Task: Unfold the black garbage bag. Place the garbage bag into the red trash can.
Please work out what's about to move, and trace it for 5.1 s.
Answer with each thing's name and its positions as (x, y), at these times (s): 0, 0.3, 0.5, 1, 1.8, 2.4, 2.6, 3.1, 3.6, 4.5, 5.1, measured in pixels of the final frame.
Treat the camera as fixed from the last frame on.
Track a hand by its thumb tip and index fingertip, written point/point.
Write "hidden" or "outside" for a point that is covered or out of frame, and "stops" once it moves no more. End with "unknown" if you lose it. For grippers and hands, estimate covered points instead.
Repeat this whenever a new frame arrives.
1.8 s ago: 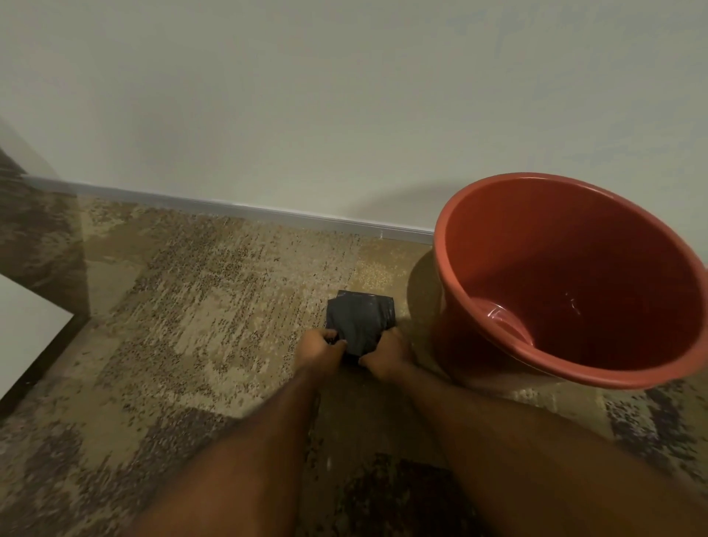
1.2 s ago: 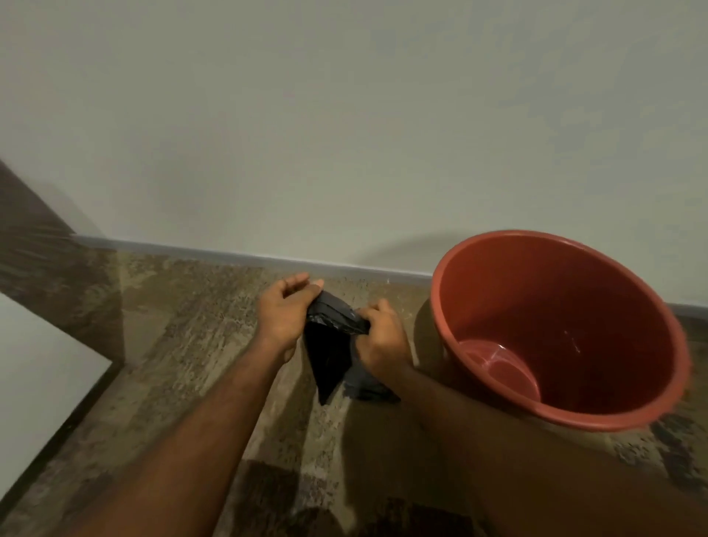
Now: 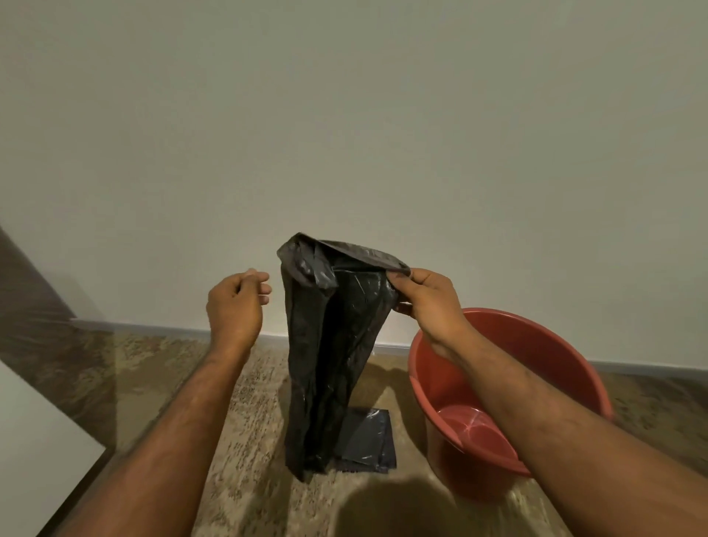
black garbage bag: (327, 338) (347, 334) (359, 342) (342, 332) (350, 359) (341, 360) (325, 344) (332, 363) (305, 186) (344, 290) (526, 257)
left hand: (249, 269)/(270, 278) (305, 246)/(319, 279) (326, 301)/(325, 308) (291, 285)/(289, 302) (275, 339)/(274, 349) (279, 321)/(290, 317) (231, 311)/(253, 296) (297, 290)/(293, 310) (217, 184)/(207, 176) (288, 126)/(285, 150) (515, 141)/(495, 168)
right hand: (389, 275)/(382, 287) (369, 295)/(363, 291) (370, 305)/(357, 299) (430, 283)/(438, 279) (379, 310)/(375, 308) (365, 300)/(394, 319) (410, 312)/(419, 319) (354, 323)/(349, 319) (415, 170)/(406, 154) (470, 121)/(463, 126) outside

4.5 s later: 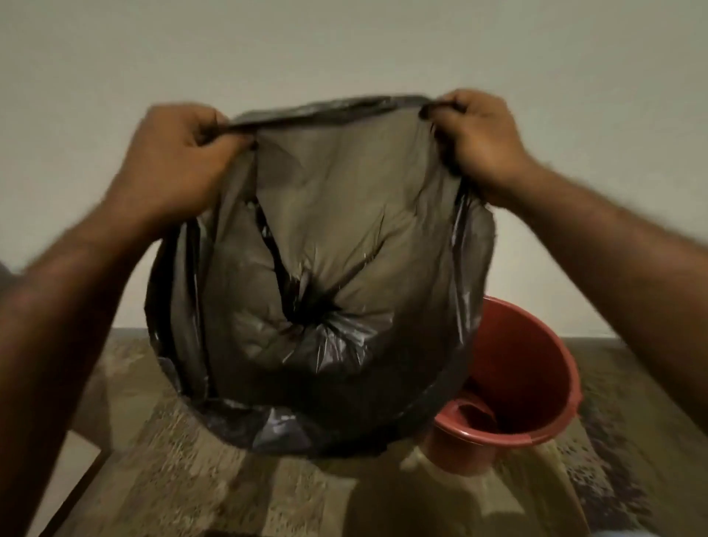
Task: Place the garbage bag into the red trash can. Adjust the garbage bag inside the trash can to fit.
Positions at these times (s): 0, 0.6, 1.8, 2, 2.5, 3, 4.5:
black garbage bag: (321, 282) (489, 243) (483, 364) (474, 364) (468, 346) (471, 353) (477, 372)
left hand: (250, 127)/(251, 150) (461, 135)/(449, 160) (431, 283)/(423, 298) (424, 298)/(416, 309) (430, 294)/(425, 308) (400, 333)/(412, 342) (397, 418)/(409, 406)
right hand: (430, 114)/(421, 119) (704, 113)/(693, 121) (535, 291)/(533, 297) (532, 302)/(531, 305) (519, 303)/(519, 312) (537, 333)/(538, 337) (567, 452)/(549, 449)

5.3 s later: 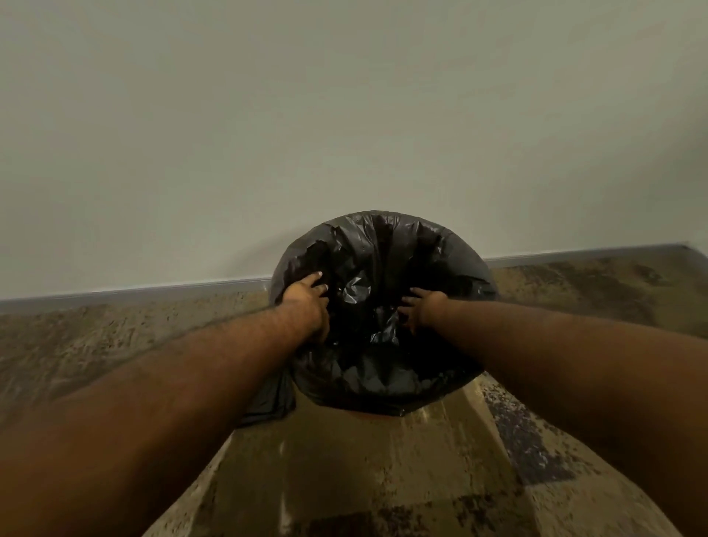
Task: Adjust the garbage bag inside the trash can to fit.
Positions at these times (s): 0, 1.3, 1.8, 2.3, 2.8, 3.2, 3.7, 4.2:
black garbage bag: (376, 312) hidden (379, 312) (385, 314) (383, 313) (381, 324) (388, 321) (391, 315)

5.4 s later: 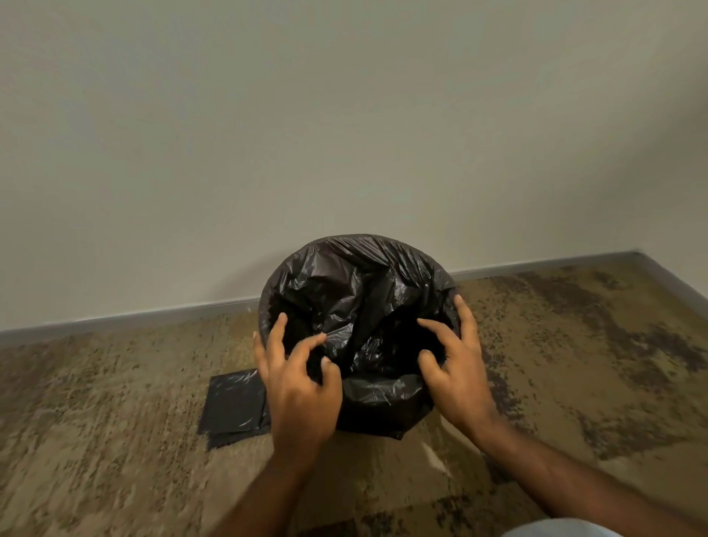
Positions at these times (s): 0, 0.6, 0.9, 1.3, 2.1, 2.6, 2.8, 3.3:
black garbage bag: (361, 327) (360, 322) (360, 328) (365, 324) (455, 228) (607, 218) (647, 244) (695, 241)
red plastic trash can: (361, 343) (361, 343) (361, 343) (364, 333) (470, 211) (640, 197) (672, 232) outside
left hand: (328, 360)/(330, 338) (369, 403)/(351, 388) (278, 311)/(245, 287) (301, 346)/(298, 310) (385, 266)/(365, 211) (540, 251)/(499, 204) (602, 274)/(552, 243) (656, 259)/(612, 236)
right hand: (420, 350)/(419, 317) (387, 401)/(395, 378) (439, 301)/(474, 273) (438, 337)/(453, 291) (559, 265)/(570, 219) outside outside outside

